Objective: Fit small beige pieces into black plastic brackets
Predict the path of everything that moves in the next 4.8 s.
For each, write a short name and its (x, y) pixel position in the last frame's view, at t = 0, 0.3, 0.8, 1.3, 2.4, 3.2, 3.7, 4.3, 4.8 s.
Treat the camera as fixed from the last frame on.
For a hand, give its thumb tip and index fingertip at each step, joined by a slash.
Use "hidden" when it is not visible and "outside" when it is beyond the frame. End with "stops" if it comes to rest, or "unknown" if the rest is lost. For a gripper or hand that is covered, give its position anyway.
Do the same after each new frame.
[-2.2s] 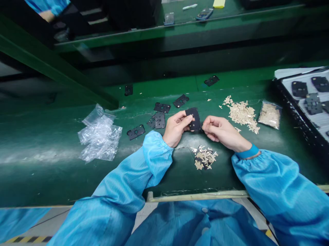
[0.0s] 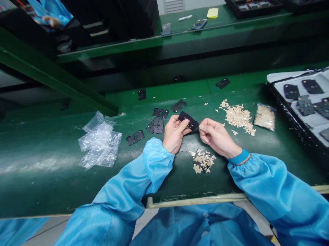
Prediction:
black plastic bracket: (189, 122) (188, 121) (188, 121) (189, 124) (204, 89) stops
black plastic bracket: (142, 94) (142, 94) (142, 94) (142, 94) hidden (185, 120) (180, 123) (178, 127) (181, 127)
left hand: (190, 119)/(183, 119) (189, 118)/(182, 119) (191, 119)/(184, 120) (194, 121)/(187, 122) (169, 94)/(168, 92) (185, 117)/(182, 116) (187, 120)/(186, 116) (198, 125)/(195, 124) (198, 129)/(192, 125)
right hand: (198, 125)/(204, 130) (195, 127)/(200, 132) (199, 127)/(201, 125) (197, 126)/(199, 125) (195, 128)/(192, 128) (198, 138)/(197, 139) (197, 149)/(199, 152) (200, 129)/(201, 132) (197, 130)/(200, 130)

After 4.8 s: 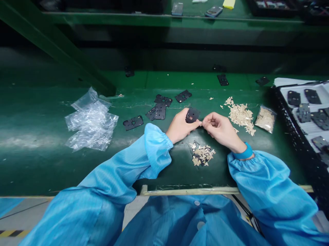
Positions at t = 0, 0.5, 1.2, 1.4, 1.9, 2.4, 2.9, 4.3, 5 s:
black plastic bracket: (193, 115) (189, 114) (187, 111) (190, 113) (191, 113) (185, 109) (189, 112) (191, 112) (192, 108)
left hand: (202, 122)/(196, 118) (199, 121)/(195, 116) (194, 115)/(190, 113) (198, 120)/(195, 114) (198, 119)/(195, 115) (194, 113)/(190, 111) (199, 118)/(195, 111) (202, 122)/(192, 107) (197, 111)/(190, 109)
right hand: (201, 123)/(204, 124) (200, 122)/(202, 124) (204, 122)/(205, 122) (204, 123)/(204, 123) (203, 122)/(204, 123) (199, 124)/(200, 121) (203, 114)/(205, 119) (203, 118)/(202, 129) (205, 119)/(208, 123)

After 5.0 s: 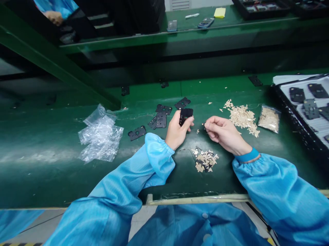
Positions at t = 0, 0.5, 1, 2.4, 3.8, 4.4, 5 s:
black plastic bracket: (186, 116) (194, 122) stops
left hand: (195, 117)/(190, 116) (196, 121)/(195, 121) stops
right hand: (203, 125)/(207, 128) (203, 131)/(207, 132) stops

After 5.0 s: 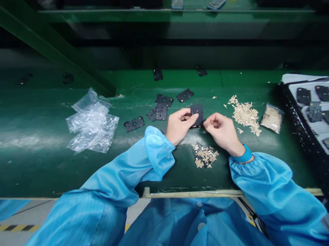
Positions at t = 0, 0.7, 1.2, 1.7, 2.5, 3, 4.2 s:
left hand: (200, 115)/(198, 115) (200, 115)/(197, 116) (200, 115)/(197, 117) (202, 114)/(199, 117) (199, 112)/(190, 113) (201, 115)/(187, 118) (201, 116)/(188, 118)
right hand: (205, 126)/(206, 126) (203, 123)/(207, 125) (205, 123)/(208, 127) (207, 122)/(207, 125) (204, 124)/(207, 118) (211, 117)/(209, 119) (205, 120)/(208, 121)

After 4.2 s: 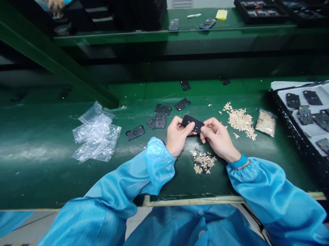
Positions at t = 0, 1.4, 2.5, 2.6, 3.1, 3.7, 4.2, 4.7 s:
black plastic bracket: (185, 85) (194, 83) (191, 122) (191, 123) (190, 124) (191, 124) (192, 124) (186, 121)
small beige piece: hidden hidden (203, 124) (202, 126) (199, 130) (199, 130) (200, 128) (202, 126)
left hand: (197, 123)/(185, 126) (195, 88)/(190, 87) (197, 125)/(201, 116) (200, 127)/(201, 126) (197, 127)/(196, 129) (198, 128)/(199, 128) (198, 129)/(200, 129) (194, 122)/(195, 126)

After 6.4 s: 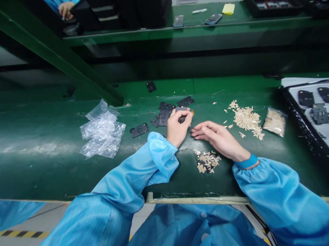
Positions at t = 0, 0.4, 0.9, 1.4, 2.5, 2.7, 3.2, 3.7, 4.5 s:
black plastic bracket: (182, 114) (188, 118) (188, 121) (195, 119) (198, 118) (193, 120) (195, 124) stops
small beige piece: hidden hidden (207, 132) (204, 127) (208, 124) (207, 125) (204, 130) stops
left hand: (191, 114)/(191, 117) (202, 127)/(200, 120) (203, 134)/(202, 123) (202, 118)/(199, 112) (201, 120)/(195, 115) (199, 120)/(195, 112) (198, 120)/(197, 116) (199, 121)/(199, 117) (200, 120)/(200, 116)
right hand: (203, 126)/(199, 127) (214, 119)/(213, 123) (208, 133)/(208, 135) (206, 131)/(207, 130) (207, 124)/(211, 127) (206, 125)/(210, 127) (206, 134)/(207, 133) stops

